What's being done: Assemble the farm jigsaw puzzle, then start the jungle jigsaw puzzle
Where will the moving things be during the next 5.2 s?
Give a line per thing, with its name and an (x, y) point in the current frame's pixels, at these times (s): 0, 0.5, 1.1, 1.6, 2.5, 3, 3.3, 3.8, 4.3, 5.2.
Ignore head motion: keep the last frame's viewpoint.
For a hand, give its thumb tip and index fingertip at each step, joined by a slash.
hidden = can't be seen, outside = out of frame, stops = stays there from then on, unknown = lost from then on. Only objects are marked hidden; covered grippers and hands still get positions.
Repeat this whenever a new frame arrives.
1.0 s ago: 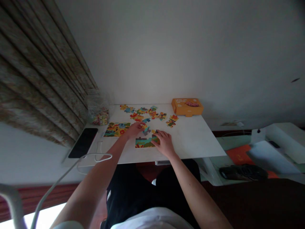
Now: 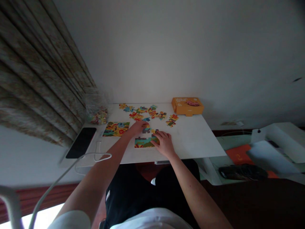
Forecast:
teal and yellow jigsaw piece: hidden hidden hidden hidden (142, 109) (150, 111) (157, 127) (154, 133) stops
left hand: (146, 127)/(148, 126) (144, 126)/(147, 124) (141, 126)/(144, 124) (143, 127)/(146, 127) (142, 126)/(144, 125) (142, 125)/(143, 123) (144, 125)/(146, 124) (152, 129)/(152, 127) (149, 131)/(151, 129) (157, 146)/(159, 138)
right hand: (151, 140)/(153, 135) (153, 141)/(154, 136) (158, 121)/(157, 117) (152, 118)/(153, 112) (142, 111)/(142, 106) (150, 113)/(152, 111) (156, 130)/(160, 123) (161, 133)/(160, 131) (159, 139)/(158, 135) (159, 139)/(158, 134)

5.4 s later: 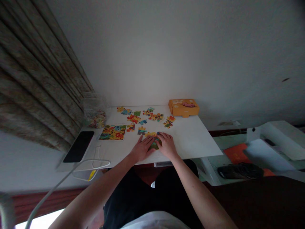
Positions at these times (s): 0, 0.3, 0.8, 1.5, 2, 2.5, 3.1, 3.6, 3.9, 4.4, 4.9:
orange and yellow jigsaw piece: (152, 117) (152, 117) (152, 117) (152, 117) (152, 118) (151, 116) (153, 127) (149, 129) stops
left hand: (154, 149)/(156, 140) (143, 140)/(145, 133) (138, 131)/(141, 125) (138, 134)/(141, 130) (146, 152)/(150, 145) (147, 152)/(150, 145) (146, 152)/(151, 146) (145, 152)/(151, 146) (145, 152)/(151, 146) (146, 153)/(151, 147) (145, 154)/(151, 148)
right hand: (157, 140)/(155, 136) (156, 140)/(155, 136) (153, 143)/(154, 136) (154, 142)/(154, 138) (152, 120)/(152, 114) (151, 118)/(152, 115) (154, 127)/(154, 122) (150, 128)/(149, 126) (151, 129)/(150, 127) (146, 138)/(145, 133) (146, 140)/(146, 133)

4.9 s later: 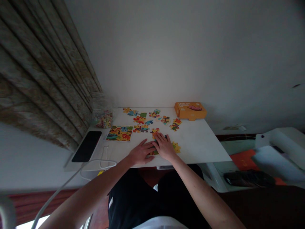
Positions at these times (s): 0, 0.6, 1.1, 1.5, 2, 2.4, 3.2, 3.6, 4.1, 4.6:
blue and yellow jigsaw piece: (144, 128) (145, 129) (146, 129) (148, 136) (151, 140) hidden hidden (150, 139) hidden hidden
orange and brown jigsaw piece: (165, 119) (165, 119) (165, 119) (165, 119) (165, 119) (165, 119) (165, 119) (165, 119) (164, 124) (159, 134)
left hand: (152, 157)/(158, 150) (144, 132)/(146, 126) (146, 134)/(148, 126) (145, 138)/(146, 133) (145, 139)/(149, 137) (152, 149)/(154, 142) (155, 154)/(158, 145) (154, 154)/(157, 145) (153, 150)/(155, 142) (158, 136)/(157, 131)
right hand: (153, 142)/(153, 135) (155, 143)/(154, 136) (155, 143)/(154, 136) (157, 142)/(155, 138) (157, 142)/(155, 138) (157, 142)/(155, 138) (158, 139)/(156, 135) (164, 122)/(165, 115) (161, 127)/(164, 118) (159, 138)/(160, 130)

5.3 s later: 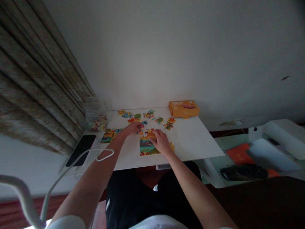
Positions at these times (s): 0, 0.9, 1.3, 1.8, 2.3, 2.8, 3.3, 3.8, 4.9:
red and yellow jigsaw piece: (147, 115) (147, 115) (147, 115) (147, 115) (147, 115) (147, 115) (147, 115) (148, 113) (152, 133)
partly assembled jungle puzzle: (151, 147) (151, 147) (151, 147) (151, 149) (146, 151) stops
left hand: (141, 129)/(143, 128) (144, 130)/(145, 130) (147, 139)/(149, 133) (148, 145)/(150, 136) (143, 146)/(144, 138) stops
right hand: (150, 137)/(152, 132) (149, 138)/(152, 133) (150, 138)/(152, 134) (150, 139)/(150, 135) (145, 139)/(144, 137) (150, 121)/(147, 117) (147, 118)/(145, 113) (147, 113)/(149, 113) (153, 133)/(152, 130)

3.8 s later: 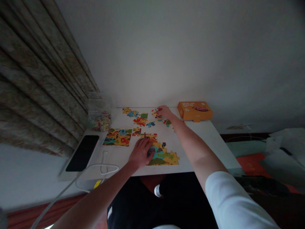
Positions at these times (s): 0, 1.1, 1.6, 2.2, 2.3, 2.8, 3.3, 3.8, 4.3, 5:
red and yellow jigsaw piece: (156, 113) (160, 137) stops
yellow and red patterned jigsaw piece: (137, 132) (137, 132) (137, 132) (137, 132) (137, 132) (137, 132) (137, 132) (137, 131) (139, 127) (168, 143)
left hand: (152, 152)/(153, 143) (153, 151)/(153, 143) (153, 151)/(153, 143) (152, 151)/(153, 143) (152, 151)/(153, 142) (155, 148)/(157, 141) (150, 146)/(154, 139) (134, 134)/(137, 129) (139, 128)/(139, 122) (164, 142)/(164, 137)
right hand: (156, 113)/(157, 113) (162, 136)/(161, 133) (157, 147)/(157, 139) (155, 149)/(156, 140) (156, 149)/(155, 140) (156, 148)/(156, 140) (159, 149)/(156, 142) (160, 149)/(158, 145) (160, 149)/(159, 145) (171, 143)/(171, 138)

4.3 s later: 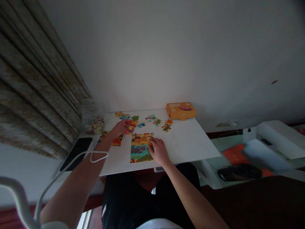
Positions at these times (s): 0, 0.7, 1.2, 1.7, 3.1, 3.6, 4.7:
yellow and red patterned jigsaw piece: (130, 128) (156, 140) (164, 131) (166, 127) (166, 126) (166, 126) hidden
pale green and red jigsaw piece: (151, 118) (151, 118) (151, 118) (151, 118) (151, 118) (149, 117) (164, 126)
left hand: (130, 129)/(130, 124) (152, 140)/(153, 135) (156, 153)/(155, 143) (154, 156)/(153, 145) (145, 123)/(146, 118) (147, 120)/(147, 115) (157, 134)/(158, 131)
right hand: (149, 146)/(149, 143) (158, 140)/(159, 136) (164, 131)/(166, 130) (168, 128)/(167, 126) (166, 128)/(166, 126) (165, 128)/(166, 126) (167, 126)/(167, 130)

